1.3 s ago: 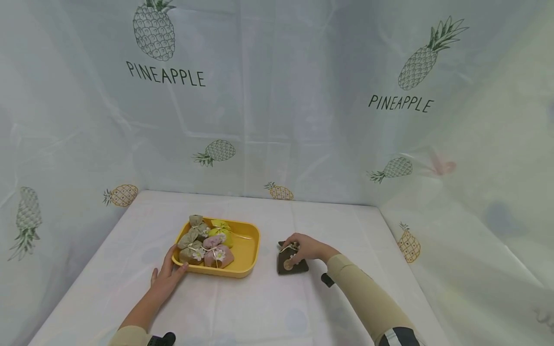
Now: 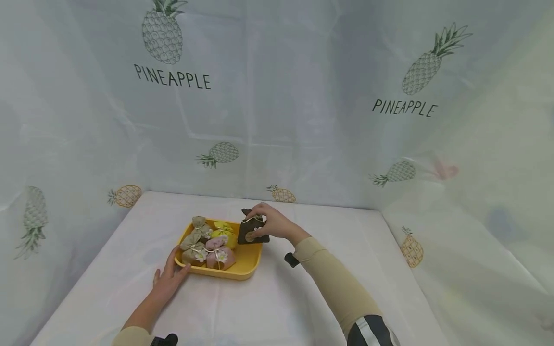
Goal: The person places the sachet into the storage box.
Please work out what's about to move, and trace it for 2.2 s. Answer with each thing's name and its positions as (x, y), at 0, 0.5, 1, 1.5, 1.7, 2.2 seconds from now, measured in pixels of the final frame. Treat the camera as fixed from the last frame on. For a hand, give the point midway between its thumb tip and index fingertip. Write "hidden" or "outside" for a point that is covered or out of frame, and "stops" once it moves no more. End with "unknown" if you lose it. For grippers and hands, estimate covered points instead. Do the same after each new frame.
dark brown sachet: (253, 230) (239, 235) (238, 243) stops
right hand: (247, 231) (235, 241) (240, 250) (241, 249) (239, 249) (235, 246)

